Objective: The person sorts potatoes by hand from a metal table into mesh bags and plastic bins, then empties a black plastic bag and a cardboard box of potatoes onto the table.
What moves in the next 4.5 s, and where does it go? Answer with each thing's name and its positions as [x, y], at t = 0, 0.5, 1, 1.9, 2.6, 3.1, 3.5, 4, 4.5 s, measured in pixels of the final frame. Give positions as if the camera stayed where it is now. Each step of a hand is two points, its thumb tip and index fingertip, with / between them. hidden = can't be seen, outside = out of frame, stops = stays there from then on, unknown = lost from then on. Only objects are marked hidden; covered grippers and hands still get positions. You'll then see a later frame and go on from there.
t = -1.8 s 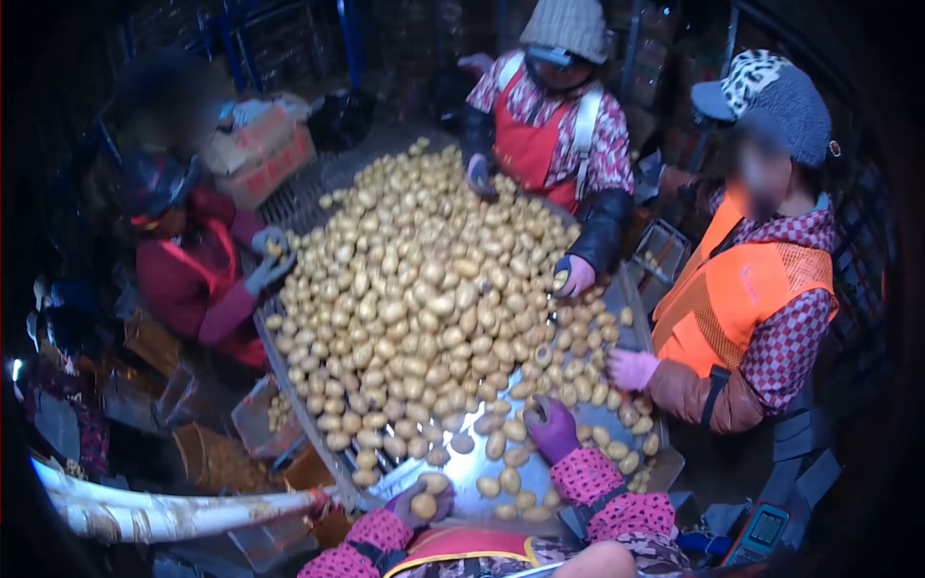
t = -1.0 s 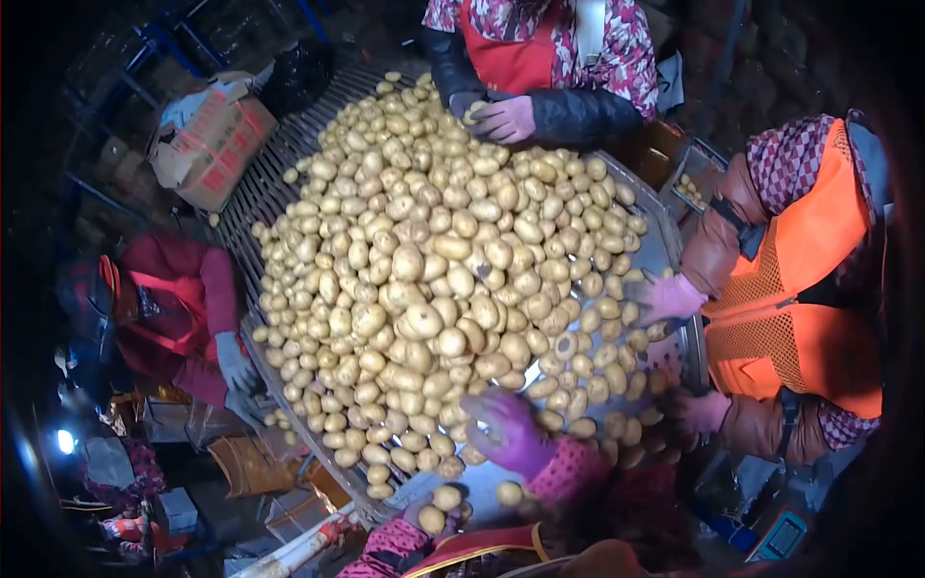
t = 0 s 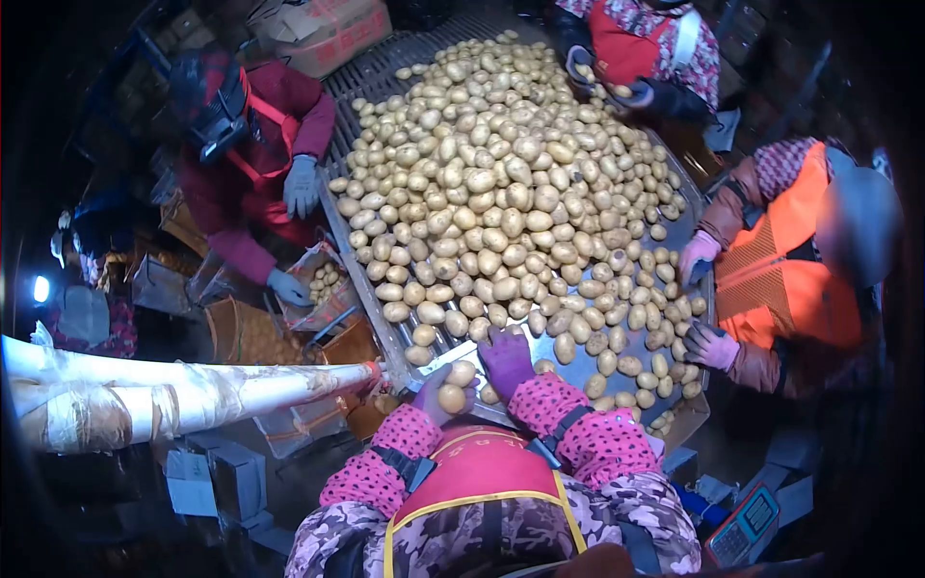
handful of yellow potatoes: [457, 387] [461, 389] [459, 389] [501, 376] [535, 353] [497, 380] [472, 379] stops
left hand: [445, 363]/[469, 371] [453, 365]/[475, 375] [453, 361]/[477, 373] [502, 355]/[519, 360] [521, 328]/[550, 326] [485, 353]/[511, 356] [454, 353]/[482, 351] [464, 356]/[485, 354] [467, 357]/[487, 356]
right hand: [489, 358]/[488, 347] [499, 373]/[501, 359] [530, 379]/[538, 352] [626, 338]/[642, 312] [572, 370]/[583, 349] [586, 363]/[592, 337] [550, 353]/[550, 323] [547, 407]/[553, 380] [579, 426]/[593, 399]

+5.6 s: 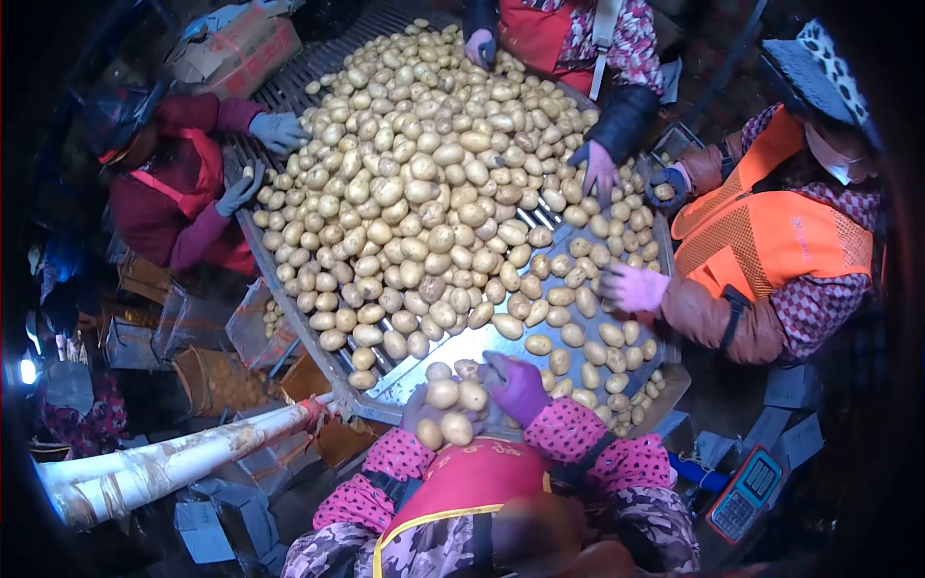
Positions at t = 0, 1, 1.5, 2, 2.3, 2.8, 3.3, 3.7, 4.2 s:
handful of yellow potatoes: [451, 409] [424, 397] stops
left hand: [436, 389]/[463, 390] [392, 376]/[417, 370] [392, 373]/[417, 367] [394, 366]/[414, 363] [394, 379]/[409, 372] [395, 375]/[412, 368] [399, 376]/[416, 367] [397, 377]/[419, 370] [404, 375]/[423, 368]
right hand: [481, 381]/[478, 356] [429, 270]/[422, 239] [484, 349]/[471, 326] [546, 272]/[551, 248] [502, 197]/[513, 174] [528, 264]/[524, 248] [530, 255]/[526, 234] [513, 232]/[520, 216] [511, 235]/[517, 219]

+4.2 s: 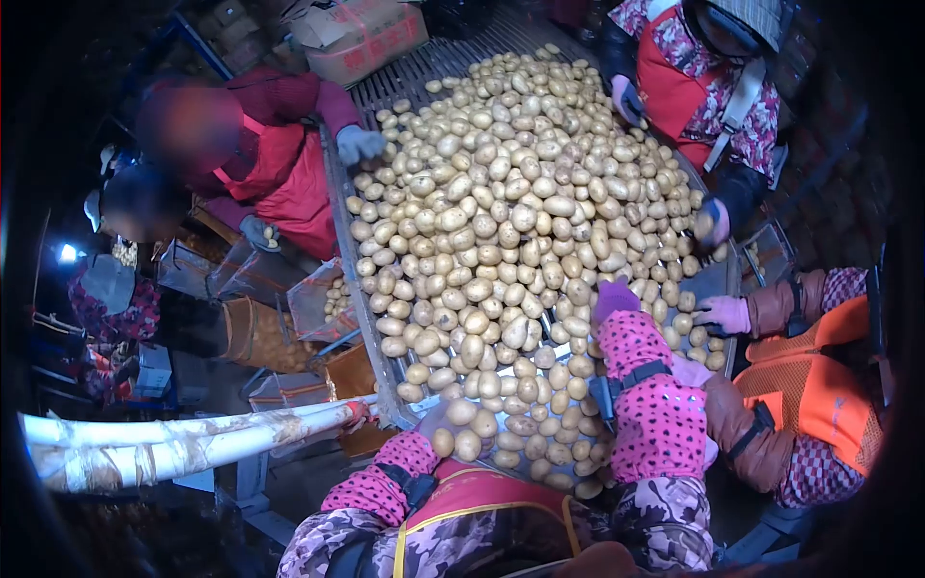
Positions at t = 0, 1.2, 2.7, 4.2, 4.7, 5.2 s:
handful of yellow potatoes: [464, 429] [400, 475] [315, 465] hidden hidden hidden
small bunch of yellow potatoes: hidden [488, 467] [321, 465] hidden hidden hidden
left hand: [452, 403]/[471, 401] [390, 467]/[413, 452] [299, 452]/[309, 441] [503, 482]/[522, 462] [551, 417]/[569, 390] [523, 450]/[537, 428]
right hand: [593, 300]/[603, 284] [513, 450]/[479, 447] [320, 439]/[317, 451] [536, 493]/[563, 471] [563, 444]/[582, 421] [586, 393]/[594, 374]

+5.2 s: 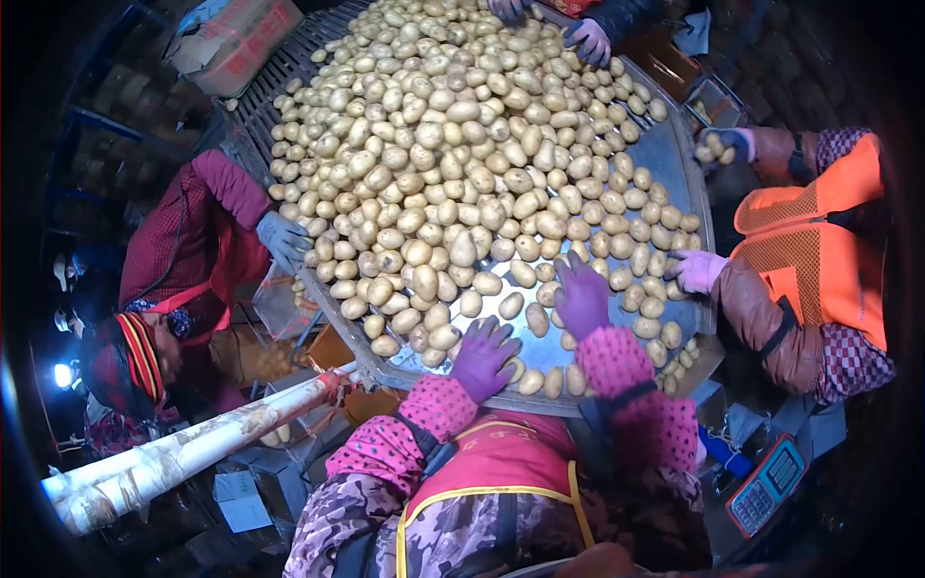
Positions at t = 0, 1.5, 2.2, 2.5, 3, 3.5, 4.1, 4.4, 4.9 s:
handful of yellow potatoes: hidden [444, 395] [422, 390] [421, 393] [437, 387] [449, 389] [465, 386] [474, 372] [468, 357]
left hand: [513, 371]/[519, 342] [432, 369]/[456, 359] [410, 364]/[426, 355] [409, 354]/[428, 349] [414, 348]/[428, 357] [435, 360]/[450, 365] [467, 351]/[494, 355] [490, 360]/[504, 346] [458, 325]/[479, 330]
right hand: [561, 289]/[562, 266] [541, 308]/[540, 296] [462, 342]/[464, 320] [520, 282]/[523, 253] [479, 299]/[487, 261] [477, 360]/[489, 325] [518, 336]/[527, 310] [469, 366]/[463, 340] [548, 258]/[550, 231]

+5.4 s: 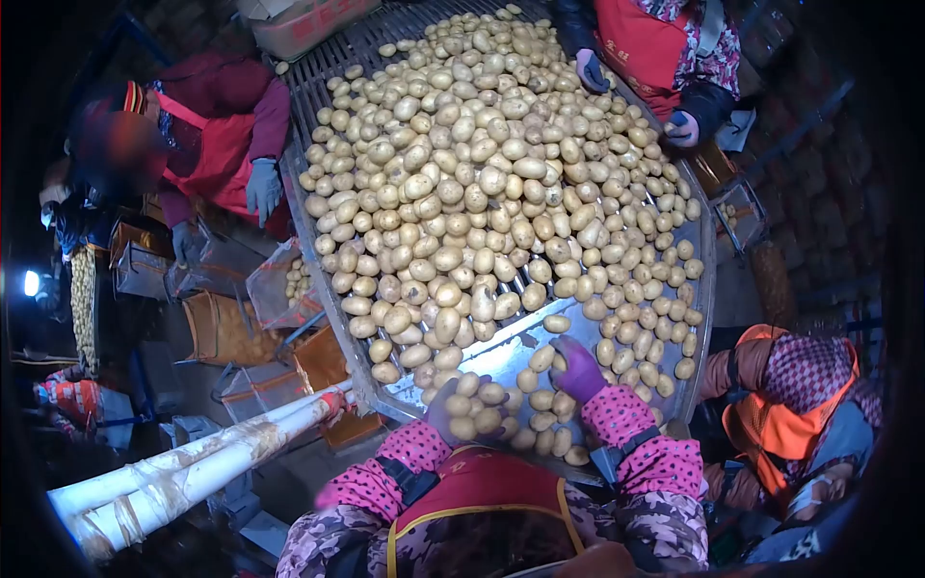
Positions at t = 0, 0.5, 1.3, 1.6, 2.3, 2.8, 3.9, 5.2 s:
handful of yellow potatoes: [473, 409] [466, 420] [386, 470] [311, 481] [299, 471] [255, 378] hidden hidden
yellow potato: hidden hidden hidden [523, 362] [286, 475] hidden hidden hidden
left hand: [461, 378]/[477, 378] [456, 393]/[466, 388] [372, 451]/[393, 447] [311, 477]/[310, 470] [313, 477]/[309, 456] [235, 369]/[247, 362] [346, 453]/[361, 459] [482, 481]/[488, 465]
right hand: [555, 368]/[555, 342] [545, 323]/[541, 299] [561, 320]/[551, 287] [504, 367]/[511, 346] [284, 484]/[276, 464] [299, 460]/[284, 433] [407, 479]/[416, 459] [547, 507]/[549, 498]

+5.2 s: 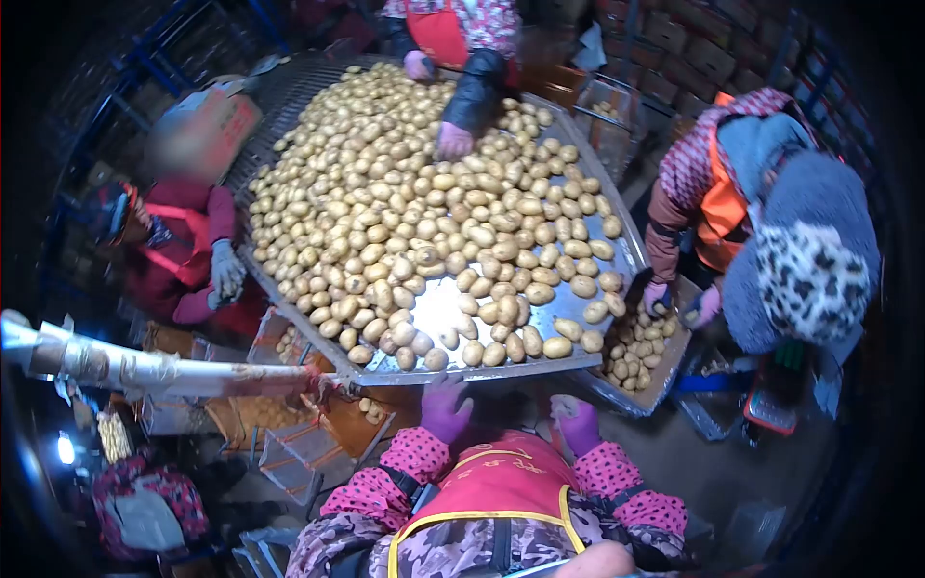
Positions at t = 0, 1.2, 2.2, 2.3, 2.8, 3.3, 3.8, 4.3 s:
left hand: [470, 402]/[467, 383] [414, 370]/[392, 343] [427, 338]/[423, 325] [420, 340]/[418, 324] [416, 332]/[412, 312] stops
right hand: [554, 406]/[551, 398] [449, 351]/[440, 331] [491, 239]/[489, 205] [492, 242]/[490, 209] [427, 261]/[411, 245] [463, 219]/[443, 209] [444, 265]/[431, 240] [438, 264]/[438, 247]

